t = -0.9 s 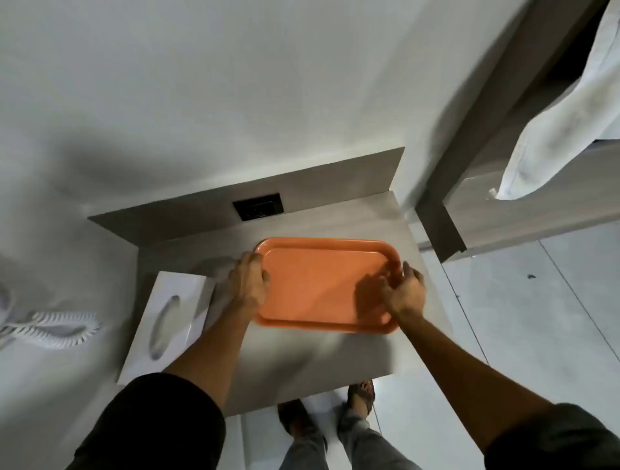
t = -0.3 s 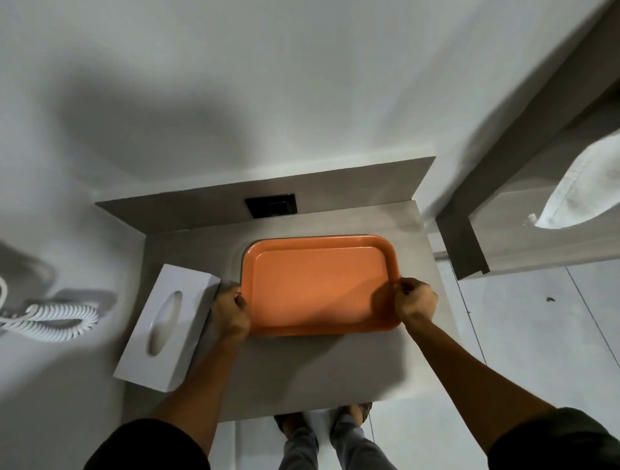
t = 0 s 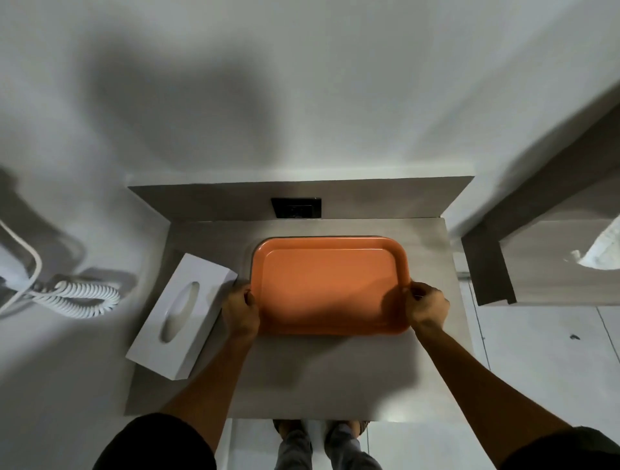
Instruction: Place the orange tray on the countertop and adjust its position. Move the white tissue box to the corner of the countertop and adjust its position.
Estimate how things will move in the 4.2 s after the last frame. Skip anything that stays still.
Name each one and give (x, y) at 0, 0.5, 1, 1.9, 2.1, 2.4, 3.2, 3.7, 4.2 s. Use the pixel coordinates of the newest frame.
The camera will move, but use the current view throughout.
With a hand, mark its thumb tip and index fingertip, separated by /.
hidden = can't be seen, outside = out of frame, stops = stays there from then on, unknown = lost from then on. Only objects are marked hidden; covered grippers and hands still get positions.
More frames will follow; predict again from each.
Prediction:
orange tray: (330, 285) (331, 284) (329, 273) (326, 262) stops
white tissue box: (181, 314) (181, 314) (181, 314) (181, 314) (178, 310) (183, 303) (183, 258) (179, 257) (172, 256)
left hand: (248, 293)/(250, 292) (306, 360)/(295, 323) (307, 356)/(294, 313) (208, 325)/(168, 294) (199, 337)/(156, 303) (203, 328)/(160, 295) (210, 273)/(162, 255) (204, 300)/(168, 280) (196, 302)/(163, 281)
right hand: (410, 290)/(409, 286) (359, 373)/(362, 335) (354, 356)/(357, 319) (246, 352)/(241, 314) (228, 364)/(229, 325) (223, 363)/(230, 323) (222, 349)/(226, 318) (207, 278)/(204, 249) (196, 281)/(197, 250)

